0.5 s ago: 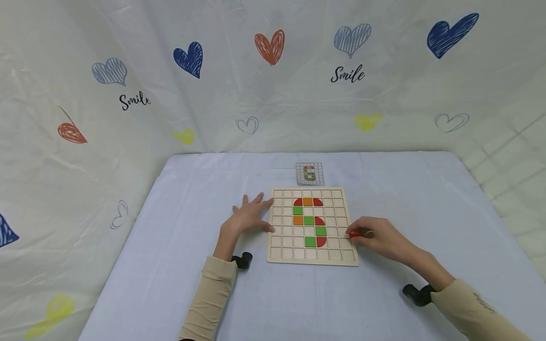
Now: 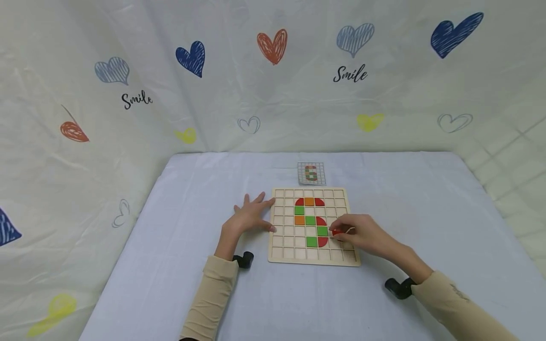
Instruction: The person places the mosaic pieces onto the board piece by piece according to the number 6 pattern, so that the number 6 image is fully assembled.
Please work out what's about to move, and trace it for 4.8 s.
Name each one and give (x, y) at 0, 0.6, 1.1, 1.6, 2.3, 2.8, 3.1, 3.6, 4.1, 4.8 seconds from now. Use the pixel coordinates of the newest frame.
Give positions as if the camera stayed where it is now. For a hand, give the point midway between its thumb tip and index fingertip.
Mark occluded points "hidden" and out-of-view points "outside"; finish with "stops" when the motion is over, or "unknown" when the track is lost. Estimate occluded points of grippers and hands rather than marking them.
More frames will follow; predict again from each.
red quarter-circle mosaic piece: (337, 233) (323, 230) (308, 232) (301, 235) (300, 241) stops
right hand: (341, 235) (327, 233) (312, 234) (304, 237) (305, 237) (321, 232) (331, 231) (348, 229) (367, 226) (371, 232)

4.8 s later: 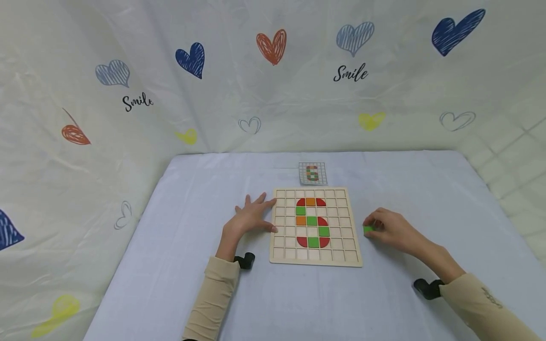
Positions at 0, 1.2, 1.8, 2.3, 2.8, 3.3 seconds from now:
green square mosaic piece: (369, 230) (359, 225) (339, 227) (321, 228) (307, 228) (302, 230)
right hand: (373, 233) (366, 227) (347, 229) (330, 229) (314, 230) (309, 232)

